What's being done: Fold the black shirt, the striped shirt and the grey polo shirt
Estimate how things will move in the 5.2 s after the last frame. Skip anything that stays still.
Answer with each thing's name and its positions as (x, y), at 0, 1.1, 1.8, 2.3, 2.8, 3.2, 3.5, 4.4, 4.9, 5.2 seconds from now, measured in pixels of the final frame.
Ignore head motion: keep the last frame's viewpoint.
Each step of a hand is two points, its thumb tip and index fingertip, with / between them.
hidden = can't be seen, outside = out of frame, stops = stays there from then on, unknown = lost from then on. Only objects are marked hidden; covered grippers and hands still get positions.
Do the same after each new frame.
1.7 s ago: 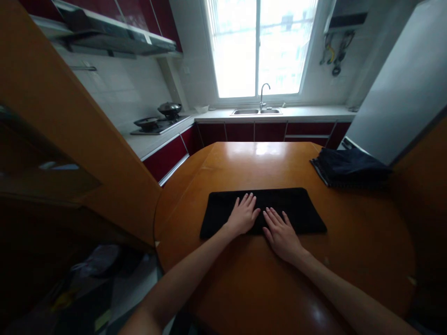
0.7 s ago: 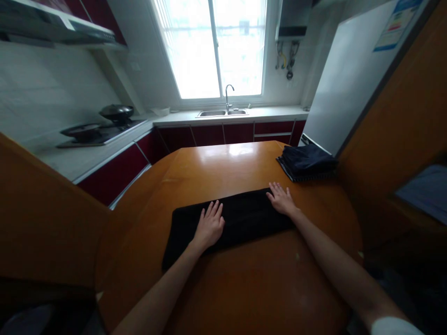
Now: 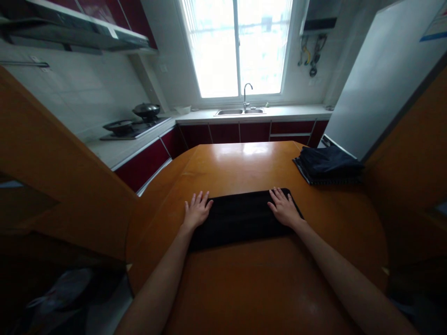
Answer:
black shirt: (241, 218) (241, 218) (242, 215) (240, 216) (232, 216) (225, 219) (225, 219) (235, 222) (219, 229) (200, 233)
left hand: (211, 201)/(208, 193) (252, 221)/(250, 206) (261, 209)/(255, 196) (261, 208)/(256, 196) (266, 201)/(263, 187) (258, 205)/(251, 184) (256, 204)/(258, 187) (261, 188)/(252, 170) (241, 187)/(231, 169) (207, 205)/(201, 186)
right hand: (270, 202)/(270, 191) (266, 204)/(267, 193) (279, 192)/(279, 186) (276, 193)/(284, 191) (266, 191)/(268, 187) (263, 188)/(262, 192) (276, 202)/(271, 200) (265, 222)/(276, 201) (252, 228)/(254, 204) (248, 234)/(237, 211)

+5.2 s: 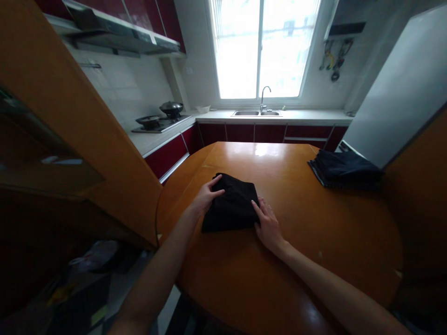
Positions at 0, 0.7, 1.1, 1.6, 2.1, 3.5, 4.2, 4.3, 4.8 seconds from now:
left hand: (227, 191)/(222, 175) (214, 202)/(210, 187) (247, 202)/(250, 194) (243, 205)/(246, 194) (240, 205)/(241, 192) (218, 194)/(218, 184) (245, 216)/(247, 205) (246, 218)/(248, 206) (205, 204)/(204, 199)
right hand: (261, 223)/(252, 200) (258, 224)/(242, 210) (255, 228)/(242, 210) (244, 198)/(243, 189) (241, 200)/(238, 189) (259, 214)/(260, 197) (247, 225)/(237, 219) (248, 222)/(239, 218) (255, 211)/(251, 206)

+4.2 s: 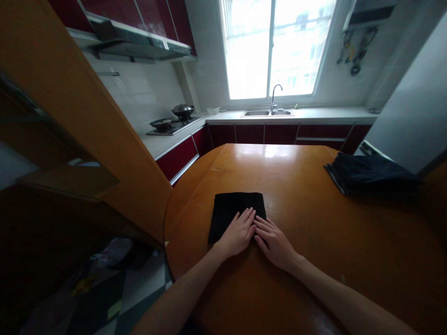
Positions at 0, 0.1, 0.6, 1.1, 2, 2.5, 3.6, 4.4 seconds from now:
black shirt: (235, 212) (235, 212) (246, 216) (241, 220) (297, 224) (346, 227) (376, 161) (363, 164)
left hand: (255, 228)/(258, 214) (256, 230)/(258, 215) (214, 212)/(212, 205) (223, 213)/(219, 201) (267, 215)/(261, 195) (308, 222)/(297, 197) (355, 160)/(341, 147) (352, 163)/(342, 149)
right hand: (258, 238)/(247, 230) (259, 235)/(250, 230) (266, 222)/(262, 215) (255, 220)/(259, 218) (307, 233)/(307, 218) (360, 241)/(357, 225) (400, 164)/(400, 162) (377, 158)/(378, 159)

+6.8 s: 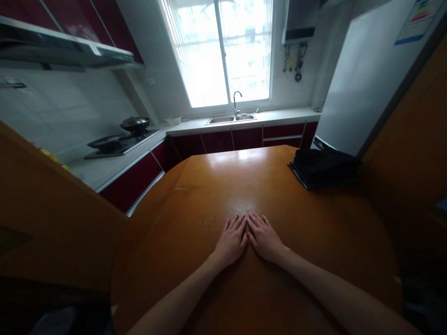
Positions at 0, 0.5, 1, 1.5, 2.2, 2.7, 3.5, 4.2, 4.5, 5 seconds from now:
black shirt: (325, 161) (325, 161) (325, 161) (328, 160) (254, 226) (245, 236) (141, 143) (167, 196) stops
navy blue garment: hidden hidden hidden hidden (324, 166) (324, 166) (324, 166) (325, 165) (312, 170) (240, 232)
left hand: (246, 235)/(249, 218) (246, 235)/(248, 218) (245, 233)/(249, 219) (246, 225)/(239, 236) (227, 209)/(229, 204) (220, 214)/(221, 216) (162, 153)/(166, 153) (187, 214)/(189, 216) (197, 213)/(201, 208) (220, 240)/(225, 240)
right hand: (250, 234)/(245, 218) (250, 234)/(245, 218) (253, 226)/(247, 214) (302, 172)/(305, 165) (253, 230)/(257, 239) (272, 215)/(269, 216) (273, 217)/(269, 216) (310, 174)/(312, 177) (286, 187)/(289, 193) (249, 245)/(253, 256)

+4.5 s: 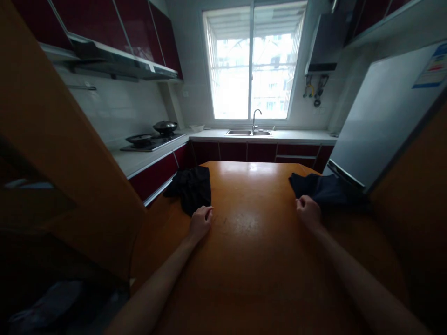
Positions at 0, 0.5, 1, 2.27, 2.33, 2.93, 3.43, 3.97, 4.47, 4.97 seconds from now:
navy blue garment: (324, 189) (250, 234) (210, 146) (200, 189) (200, 189) (200, 189) hidden hidden hidden hidden
second black garment: hidden (336, 192) (336, 192) (275, 223) (269, 225) (227, 151) (203, 184) (213, 174) stops
grey polo shirt: hidden hidden hidden (336, 195) (336, 195) (336, 195) (338, 192) (310, 201) (267, 235) (235, 208)
left hand: (211, 212)/(214, 208) (229, 240)/(234, 241) (188, 122)/(195, 113) (233, 240)/(243, 226) (232, 244)/(246, 236) (209, 114)/(217, 110) (179, 215)/(185, 206) (234, 220)/(240, 213) (237, 285)/(254, 258) unknown
right hand: (297, 203)/(299, 209) (257, 248)/(259, 260) (275, 227)/(271, 238) (253, 256)/(251, 261) (245, 269)/(246, 273) (274, 233)/(269, 238) (310, 205)/(311, 201) (292, 219)/(292, 224) (261, 251)/(270, 264) (283, 225)/(284, 239)

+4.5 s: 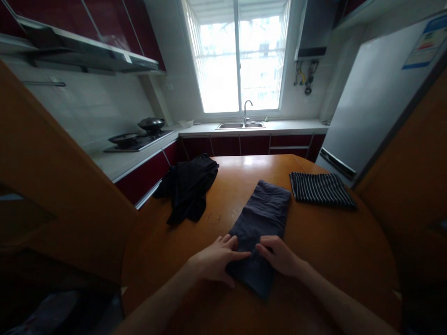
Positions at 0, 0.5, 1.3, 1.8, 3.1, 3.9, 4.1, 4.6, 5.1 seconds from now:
grey polo shirt: (261, 233) (226, 207) (193, 181) (177, 179) (177, 179) (177, 179) hidden hidden hidden
black and white striped shirt: (321, 190) (321, 190) (321, 190) (321, 190) (259, 256) (194, 192) (184, 183) (187, 185) (187, 185)
right hand: (257, 245)/(267, 257) (279, 218)/(280, 230) (283, 213)/(282, 220) (290, 211)/(287, 210) (270, 257)/(266, 271) (270, 235)/(275, 246) (269, 229)/(269, 234) (253, 215)/(254, 204) (252, 219)/(253, 207)

